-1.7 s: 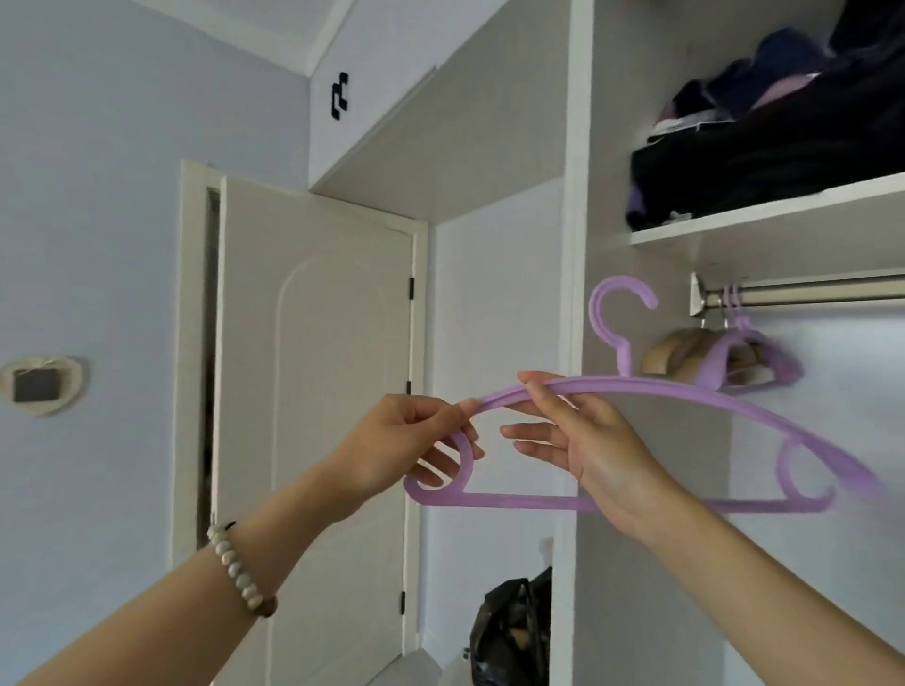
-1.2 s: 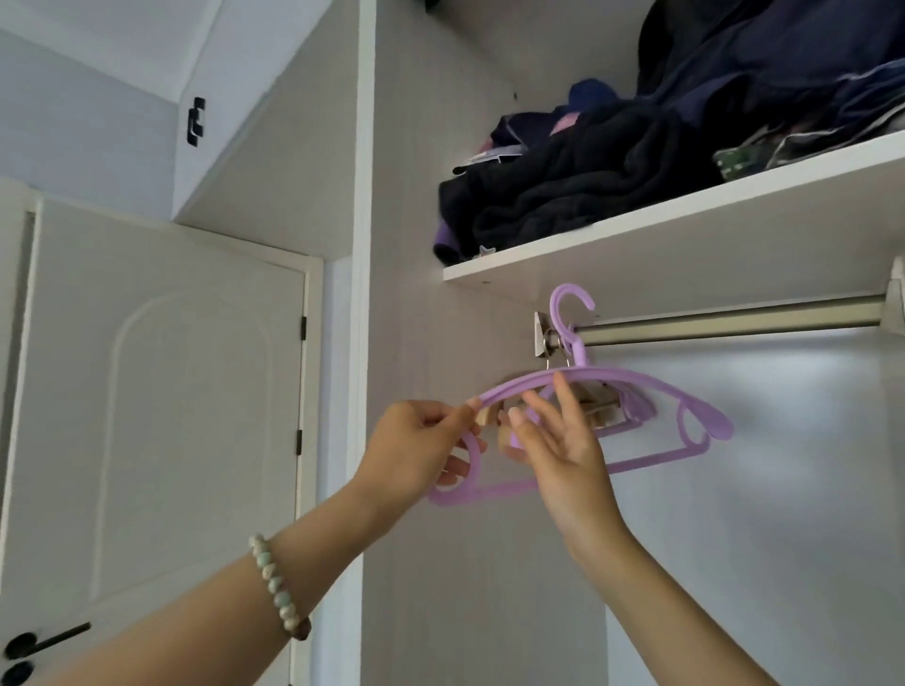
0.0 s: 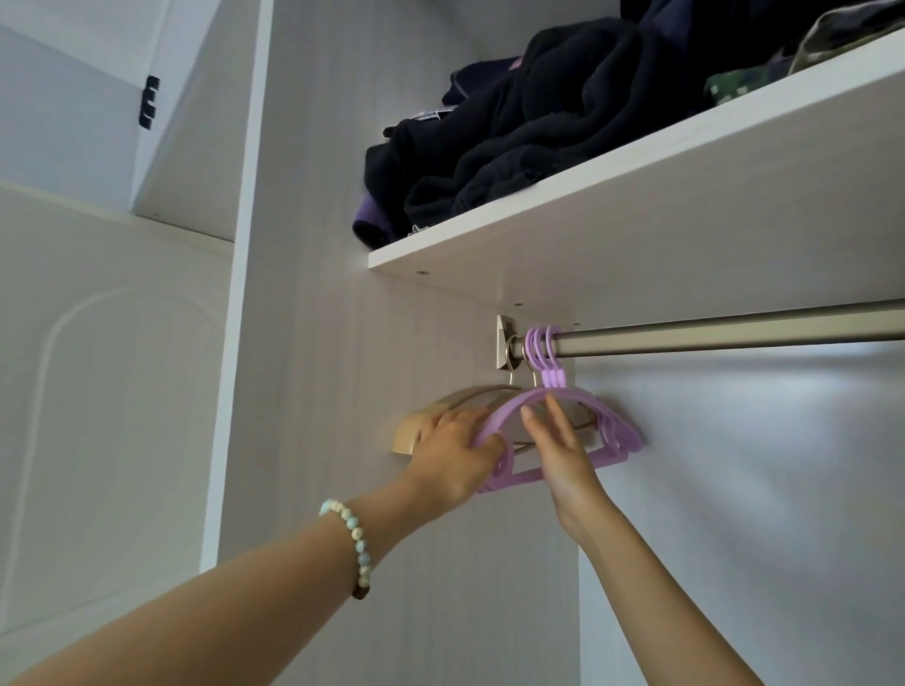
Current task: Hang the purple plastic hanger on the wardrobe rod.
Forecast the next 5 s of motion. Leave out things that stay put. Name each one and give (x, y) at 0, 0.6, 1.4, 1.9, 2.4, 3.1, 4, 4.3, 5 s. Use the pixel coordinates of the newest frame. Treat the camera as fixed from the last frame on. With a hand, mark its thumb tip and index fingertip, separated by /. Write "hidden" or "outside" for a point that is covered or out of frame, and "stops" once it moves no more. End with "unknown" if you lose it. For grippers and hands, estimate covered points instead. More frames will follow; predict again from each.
left hand: (504, 429)/(497, 411) (282, 380)/(295, 342) unknown
right hand: (523, 406)/(543, 384) (419, 361)/(440, 305) unknown

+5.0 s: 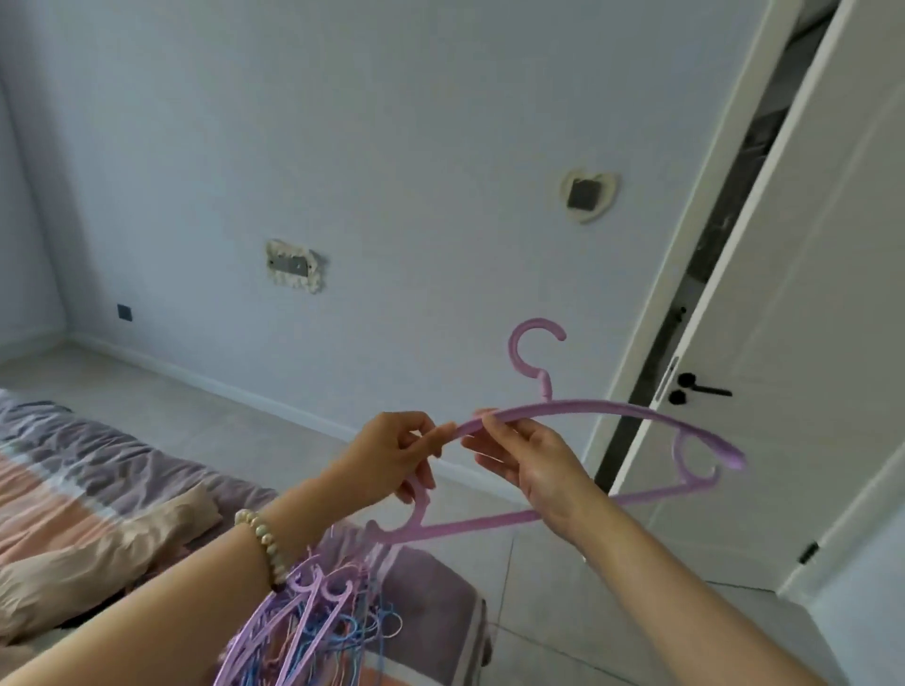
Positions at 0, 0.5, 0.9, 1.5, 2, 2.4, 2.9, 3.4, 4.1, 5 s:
left hand: (456, 427)/(439, 456) outside unknown
right hand: (484, 419)/(468, 417) outside unknown

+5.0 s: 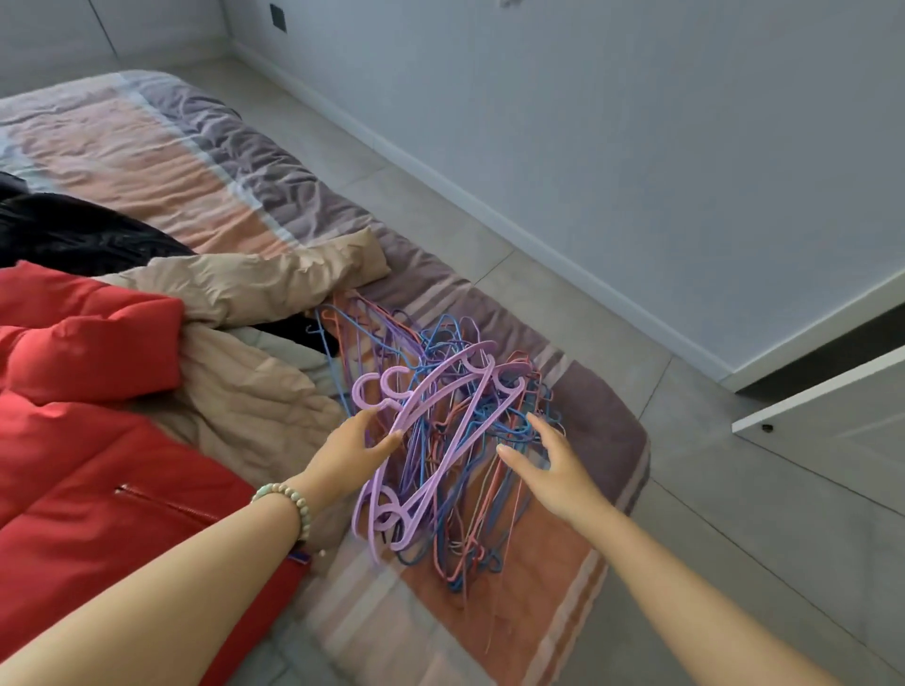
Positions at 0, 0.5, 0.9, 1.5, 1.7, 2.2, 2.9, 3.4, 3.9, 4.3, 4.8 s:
purple plastic hanger: (428, 421) (424, 429) (422, 428) (629, 299) outside hidden hidden hidden hidden hidden hidden
left hand: (401, 430)/(375, 405) (386, 474)/(372, 449) (374, 480)/(376, 456) (538, 369)/(546, 398) (790, 296)/(782, 336) unknown
right hand: (497, 445)/(524, 409) (427, 489)/(442, 480) (414, 501)/(417, 496) (578, 427)/(586, 416) (890, 386)/outside unknown

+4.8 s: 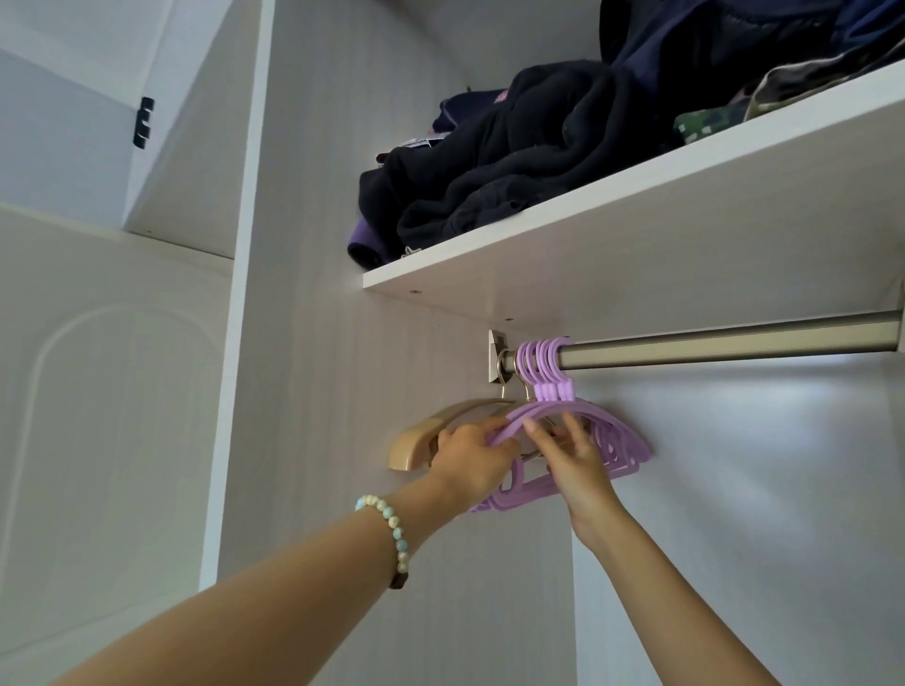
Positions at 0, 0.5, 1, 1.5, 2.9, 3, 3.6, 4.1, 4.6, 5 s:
left hand: (518, 439)/(516, 417) (370, 384)/(369, 353) outside unknown
right hand: (523, 421)/(542, 404) (458, 380)/(489, 344) outside/(9, 309) unknown

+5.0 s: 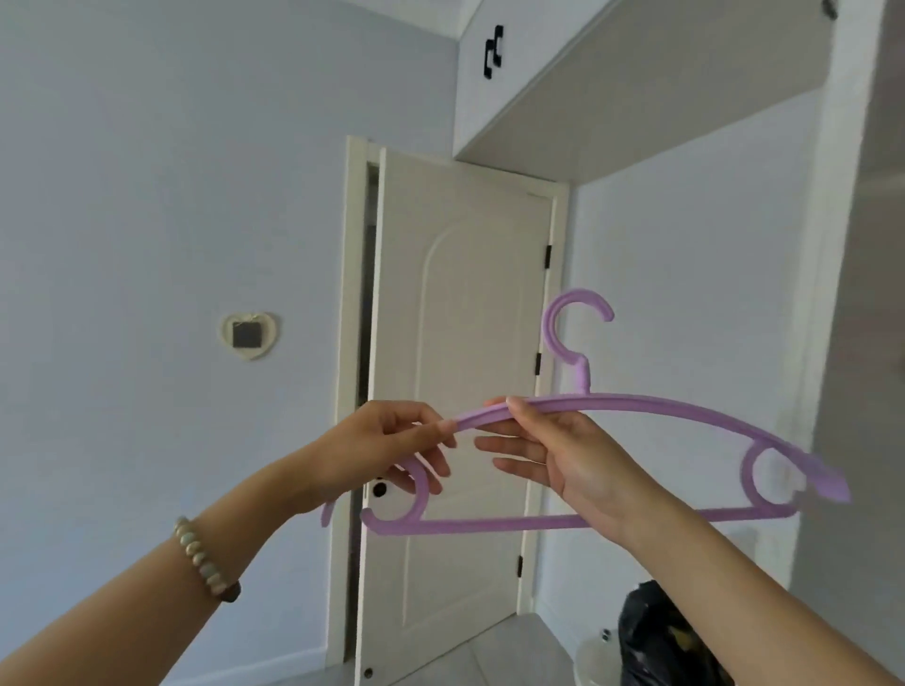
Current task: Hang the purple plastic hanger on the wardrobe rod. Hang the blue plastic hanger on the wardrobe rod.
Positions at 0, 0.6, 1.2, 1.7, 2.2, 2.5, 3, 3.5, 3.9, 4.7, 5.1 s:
purple plastic hanger: (591, 438) outside outside outside outside outside stops
left hand: (452, 424)/(453, 451) outside outside outside outside outside (507, 326)/(485, 289) outside outside outside outside
right hand: (511, 403)/(483, 410) outside outside outside outside outside (604, 307)/(621, 251) (85, 605)/(130, 530) outside outside outside

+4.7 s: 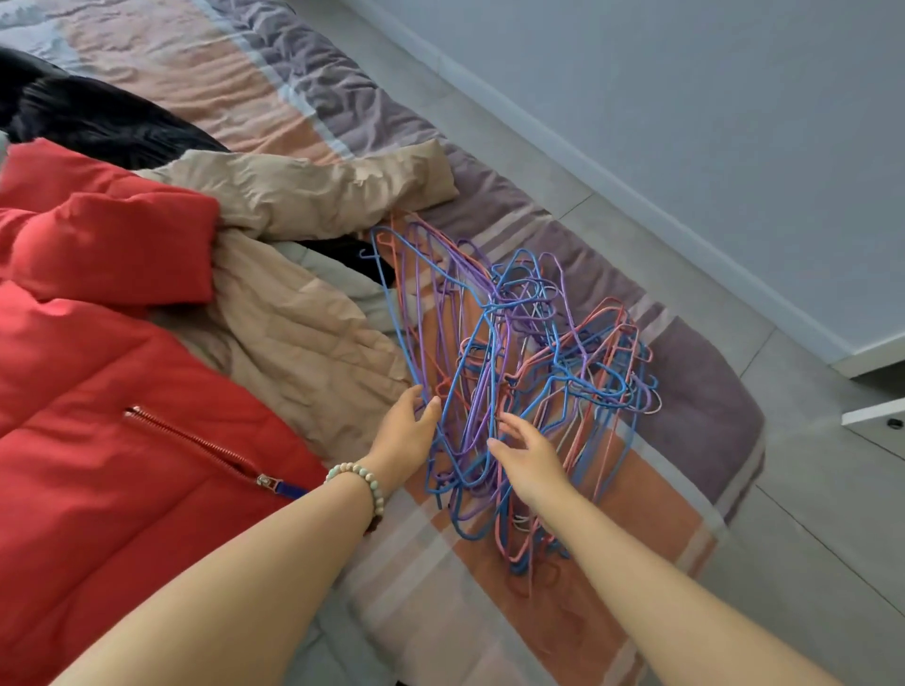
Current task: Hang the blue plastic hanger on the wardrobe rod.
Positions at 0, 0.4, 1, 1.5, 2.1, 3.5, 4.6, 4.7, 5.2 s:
thin blue hanger: (450, 354) (448, 351) (813, 195) hidden hidden hidden hidden hidden hidden
left hand: (438, 395)/(421, 384) (434, 403)/(433, 402) (672, 194)/(675, 236) unknown
right hand: (490, 434)/(499, 408) (482, 435)/(487, 416) (882, 233)/(883, 209) unknown

